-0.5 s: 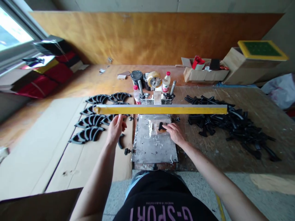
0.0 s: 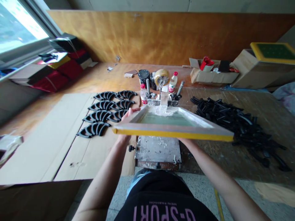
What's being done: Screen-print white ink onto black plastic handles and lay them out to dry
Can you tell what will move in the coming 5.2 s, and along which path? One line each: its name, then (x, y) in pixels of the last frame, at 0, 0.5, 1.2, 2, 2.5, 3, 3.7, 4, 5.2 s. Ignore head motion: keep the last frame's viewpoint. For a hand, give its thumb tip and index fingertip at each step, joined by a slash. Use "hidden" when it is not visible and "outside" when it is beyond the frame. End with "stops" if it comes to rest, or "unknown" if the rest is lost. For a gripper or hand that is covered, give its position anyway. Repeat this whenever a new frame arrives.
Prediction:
screen-printing frame with yellow edge: (168, 121) (162, 136) (162, 136) (165, 110) (165, 110) (165, 110) (169, 106) (170, 107) (161, 136)
small ink squeegee: (164, 99) (163, 112) (162, 126) (163, 97) (163, 97) (163, 97) (163, 97) (163, 97) (162, 121)
black plastic handle: hidden hidden hidden (161, 125) (140, 132) (121, 139) hidden hidden (120, 139)
black plastic handle: hidden hidden hidden hidden (208, 137) (203, 133) (161, 125) (161, 127) hidden
left hand: (132, 110)/(140, 114) (143, 133)/(142, 129) (143, 132)/(142, 129) (152, 125)/(155, 127) unknown
right hand: (172, 125)/(169, 122) (163, 114)/(162, 112) (162, 128)/(160, 127) (163, 131)/(163, 129) (213, 136)/(207, 135) (204, 132)/(201, 133) (162, 129)/(161, 127) (158, 132)/(157, 124) (166, 125)/(164, 127)

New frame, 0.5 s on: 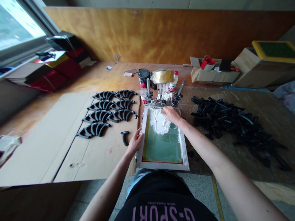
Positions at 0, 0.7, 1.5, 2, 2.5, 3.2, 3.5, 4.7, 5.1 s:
screen-printing frame with yellow edge: (163, 137) (163, 136) (166, 111) (166, 111) (166, 111) (170, 106) (171, 107) (162, 137) (163, 137)
small ink squeegee: (164, 112) (163, 127) (164, 97) (164, 97) (164, 97) (164, 97) (164, 97) (163, 122) (163, 112)
black plastic handle: hidden hidden (162, 125) (141, 133) (121, 140) hidden hidden (120, 140) (120, 140)
black plastic handle: hidden hidden hidden (208, 137) (203, 132) (162, 126) (162, 127) hidden hidden
left hand: (144, 133)/(142, 129) (143, 133)/(142, 129) (153, 125)/(156, 128) unknown
right hand: (164, 114)/(163, 112) (163, 128)/(161, 127) (164, 131)/(164, 129) (214, 136)/(208, 135) (205, 132)/(201, 132) (163, 129)/(161, 127) (159, 133)/(157, 125) (166, 125)/(165, 127) (163, 116)/(160, 109)

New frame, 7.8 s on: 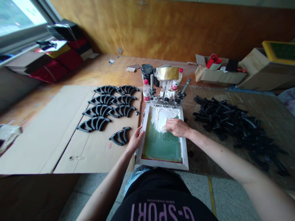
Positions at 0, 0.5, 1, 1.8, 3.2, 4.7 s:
screen-printing frame with yellow edge: (163, 134) (164, 135) (178, 110) (169, 110) (177, 113) (163, 135)
small ink squeegee: (167, 127) (166, 111) (170, 96) (170, 96) (170, 96) (165, 127)
black plastic handle: hidden hidden (166, 125) (111, 143) (109, 144) (109, 144)
left hand: (144, 131)/(142, 127) (144, 130)/(142, 125) (136, 102)/(141, 102) (114, 143)/(116, 152) (133, 102)/(142, 106) (144, 130)/(143, 127)
right hand: (168, 128)/(167, 130) (164, 116)/(162, 108) (173, 124)/(173, 118) unknown

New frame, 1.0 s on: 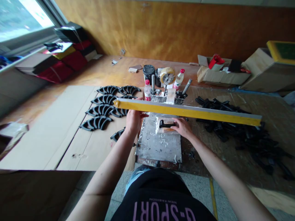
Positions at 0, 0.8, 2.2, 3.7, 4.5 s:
screen-printing frame with yellow edge: (179, 110) (170, 111) (178, 113) (164, 135) (186, 104)
small ink squeegee: (171, 96) (171, 96) (171, 96) (166, 127) (172, 95)
black plastic handle: (166, 125) (112, 141) stops
left hand: (138, 102)/(142, 102) (115, 142)/(117, 150) (134, 101)/(143, 106) (145, 130)/(144, 127) (135, 103)/(144, 104)

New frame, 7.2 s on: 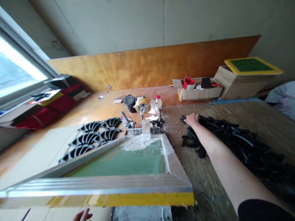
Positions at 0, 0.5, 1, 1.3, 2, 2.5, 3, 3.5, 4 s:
screen-printing frame with yellow edge: (127, 163) (127, 163) (127, 163) (127, 163) (127, 163) (127, 163) (127, 163) (126, 167) (139, 184)
small ink squeegee: (146, 128) (146, 128) (146, 128) (146, 128) (146, 128) (146, 128) (146, 128) (146, 128) (146, 140)
black plastic handle: (185, 119) (186, 122) (186, 139) (186, 154) (151, 158) (151, 159) (147, 161) (148, 160) hidden
right hand: (185, 120)/(187, 119) (185, 126)/(188, 123) (180, 160)/(183, 158) (183, 158)/(185, 159) (148, 165)/(150, 155) (150, 165)/(152, 158) (148, 165)/(147, 154) (156, 155)/(156, 148) (147, 145)/(145, 138)

